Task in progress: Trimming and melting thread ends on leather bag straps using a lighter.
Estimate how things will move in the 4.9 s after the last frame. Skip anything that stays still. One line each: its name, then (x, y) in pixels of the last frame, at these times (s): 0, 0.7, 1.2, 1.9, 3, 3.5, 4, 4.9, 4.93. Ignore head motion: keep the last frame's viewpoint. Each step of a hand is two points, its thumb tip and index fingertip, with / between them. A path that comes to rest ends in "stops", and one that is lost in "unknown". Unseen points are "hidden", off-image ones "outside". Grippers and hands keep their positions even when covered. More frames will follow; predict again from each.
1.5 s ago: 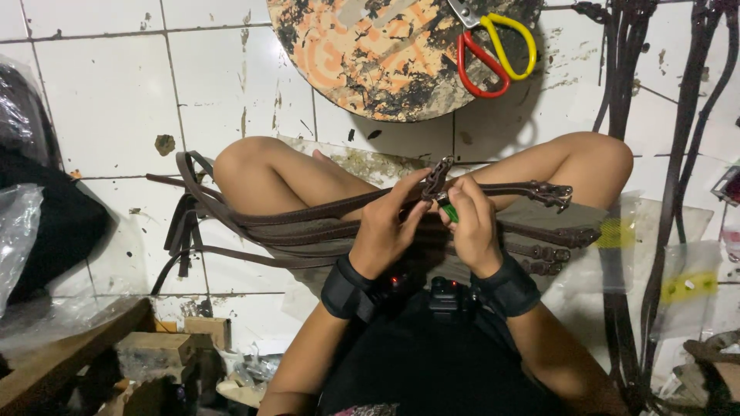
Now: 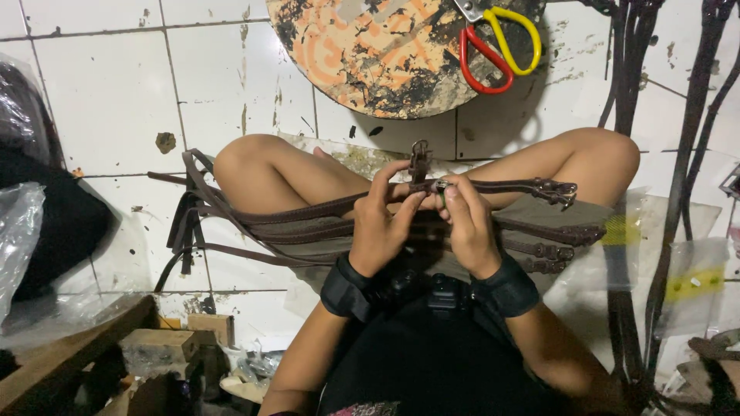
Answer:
left hand: (417, 194)/(407, 161) (412, 197)/(406, 174) (414, 198)/(409, 174) (413, 193)/(395, 169) (406, 185)/(383, 160) (406, 189)/(391, 159) (415, 194)/(404, 161) (416, 194)/(409, 164) (415, 195)/(409, 165)
right hand: (452, 190)/(438, 184) (449, 186)/(439, 194) (448, 186)/(441, 194) (449, 185)/(432, 177) (437, 187)/(430, 166) (443, 183)/(432, 188) (446, 176)/(440, 199) (447, 179)/(447, 200) (447, 179)/(447, 199)

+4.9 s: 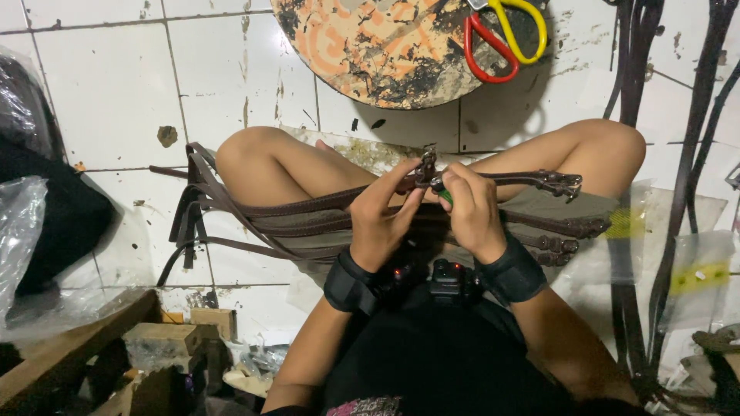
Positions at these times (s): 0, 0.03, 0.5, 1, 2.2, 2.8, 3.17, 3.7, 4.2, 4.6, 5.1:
green lighter: (443, 191) (443, 191) (452, 174) (458, 179) (442, 199) (456, 193) (466, 189) (450, 193) (444, 191) stops
brown leather strap with buckle: (423, 176) (423, 176) (412, 169) (411, 170) (405, 170) (419, 183) (417, 185) (415, 190) (423, 193) stops
left hand: (419, 188)/(413, 158) (419, 189)/(413, 158) (413, 187)/(401, 149) (411, 189)/(406, 152) (411, 187)/(399, 179) (426, 191)/(407, 184) (421, 195)/(406, 182) (415, 194)/(402, 186) (423, 199)/(411, 188) stops
right hand: (451, 173)/(451, 194) (451, 173)/(451, 193) (450, 171)/(440, 177) (435, 179)/(435, 174) (420, 200)/(420, 189) (455, 175)/(443, 189) (450, 183)/(442, 187) (452, 188)/(441, 199) (456, 176)/(444, 182) stops

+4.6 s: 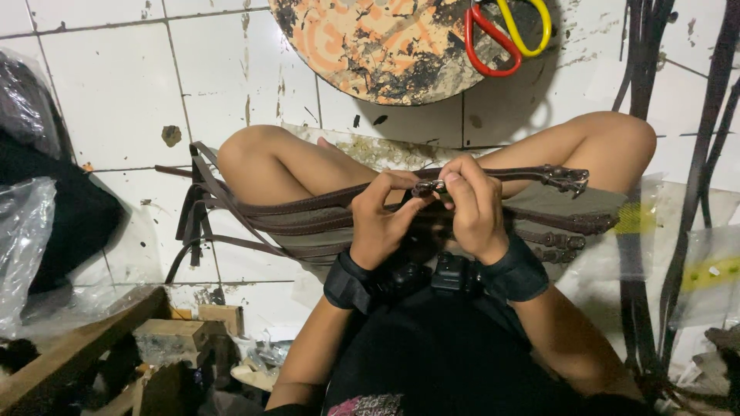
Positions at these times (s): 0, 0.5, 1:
brown leather strap with buckle: (423, 191) (422, 190) (413, 180)

